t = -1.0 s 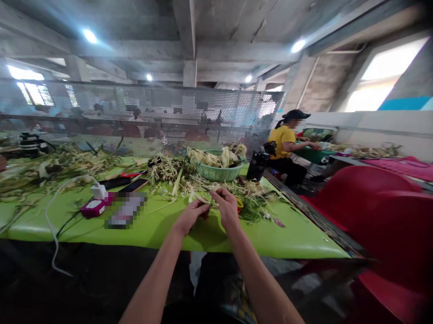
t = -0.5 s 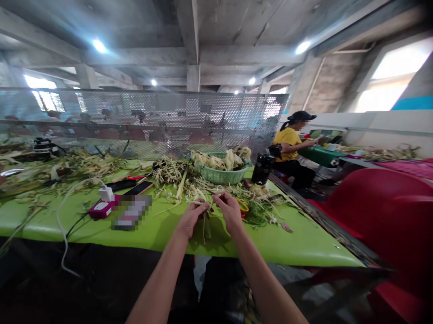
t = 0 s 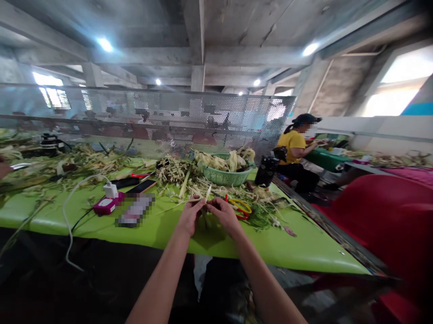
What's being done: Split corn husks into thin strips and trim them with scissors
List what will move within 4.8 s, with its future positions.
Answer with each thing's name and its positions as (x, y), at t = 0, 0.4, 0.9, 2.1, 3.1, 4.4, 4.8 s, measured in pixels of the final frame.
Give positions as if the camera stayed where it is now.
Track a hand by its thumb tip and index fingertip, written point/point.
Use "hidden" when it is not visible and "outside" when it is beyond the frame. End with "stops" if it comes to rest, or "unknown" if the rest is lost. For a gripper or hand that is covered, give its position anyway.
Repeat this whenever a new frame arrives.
left hand: (205, 200)/(200, 199) (202, 198)/(199, 200) (207, 200)/(204, 203) (207, 202)/(205, 206) (215, 207)/(213, 211) (204, 198)/(206, 201) (207, 201)/(204, 202)
right hand: (206, 205)/(210, 208) (208, 205)/(212, 209) (210, 201)/(210, 202) (209, 205)/(210, 206) (214, 199)/(214, 201) (206, 204)/(208, 205) (209, 202)/(210, 204)

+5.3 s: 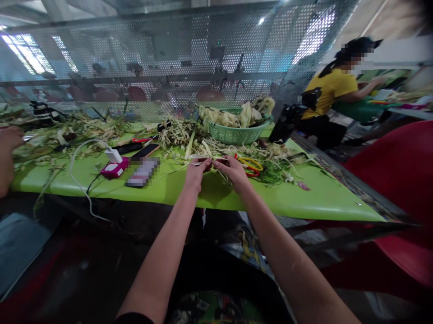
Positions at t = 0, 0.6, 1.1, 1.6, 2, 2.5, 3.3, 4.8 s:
left hand: (212, 158)/(209, 159) (211, 159)/(207, 163) (214, 161)/(214, 157) (215, 160)/(214, 162) (218, 163)/(219, 165) (223, 167)/(226, 166) (214, 160)/(212, 160) (224, 167)/(223, 168)
right hand: (214, 163)/(217, 164) (213, 168)/(214, 164) (215, 165)/(216, 163) (219, 159)/(221, 163) (220, 159)/(220, 163) (220, 161)/(220, 161) (218, 161)/(221, 165) (222, 158)/(223, 159)

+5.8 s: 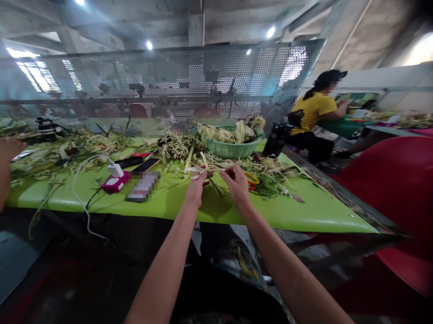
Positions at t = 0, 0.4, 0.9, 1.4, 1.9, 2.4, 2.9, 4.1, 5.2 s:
bunch of thin corn husk strips: (209, 176) (211, 176) (208, 177) (212, 178) (218, 176) (213, 177) (214, 177) (214, 180) (211, 182)
left hand: (208, 171)/(206, 167) (211, 173)/(212, 170) (208, 172)/(208, 174) (214, 172)/(211, 173) (218, 174)/(215, 171) (215, 173)/(215, 173) (213, 173)/(213, 174) unknown
right hand: (221, 171)/(223, 174) (211, 178)/(209, 177) (213, 180)/(210, 180) (214, 179)/(212, 179) (215, 178)/(217, 181) (220, 172)/(219, 175) (218, 174)/(219, 176) (215, 178)/(215, 176) (215, 179)/(214, 179)

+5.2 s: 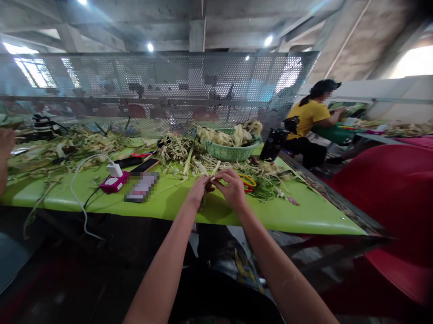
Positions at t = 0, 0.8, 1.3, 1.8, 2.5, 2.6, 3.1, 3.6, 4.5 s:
left hand: (212, 177)/(211, 181) (213, 177)/(212, 182) (213, 180)/(214, 184) (221, 187)/(221, 187) (218, 183)/(217, 185) (219, 183)/(215, 184) (220, 185)/(214, 185) (220, 186)/(214, 185) (222, 191)/(217, 189)
right hand: (214, 181)/(213, 180) (218, 176)/(219, 174) (215, 179)/(215, 178) (217, 180)/(217, 174) (218, 178)/(218, 177) (216, 180)/(216, 178) (219, 181)/(217, 181) (221, 183)/(220, 183) (224, 187)/(220, 188)

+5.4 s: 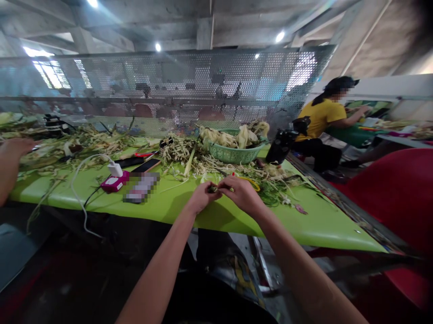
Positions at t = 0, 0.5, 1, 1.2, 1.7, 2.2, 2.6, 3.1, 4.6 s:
left hand: (224, 194)/(217, 191) (223, 189)/(220, 189) (225, 188)/(218, 193) (224, 188)/(217, 192) (223, 188)/(218, 192) (224, 190)/(216, 190) (222, 191)/(216, 191) (222, 190)/(218, 188) (213, 180)/(211, 181)
right hand: (221, 189)/(218, 190) (223, 186)/(224, 187) (226, 187)/(221, 186) (225, 186)/(222, 182) (224, 186)/(224, 188) (218, 187)/(217, 185) (216, 186)/(217, 187) (213, 180)/(214, 182) (218, 175)/(218, 175)

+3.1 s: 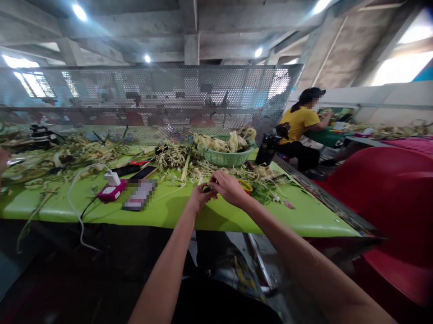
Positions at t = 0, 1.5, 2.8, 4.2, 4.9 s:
left hand: (219, 192)/(215, 191) (210, 184)/(208, 184) (210, 184)/(208, 185) (218, 187)/(217, 193) (210, 183)/(208, 182)
right hand: (210, 183)/(211, 185) (215, 179)/(214, 178) (214, 185)/(216, 188) (219, 181)/(221, 183) (212, 187)/(212, 189)

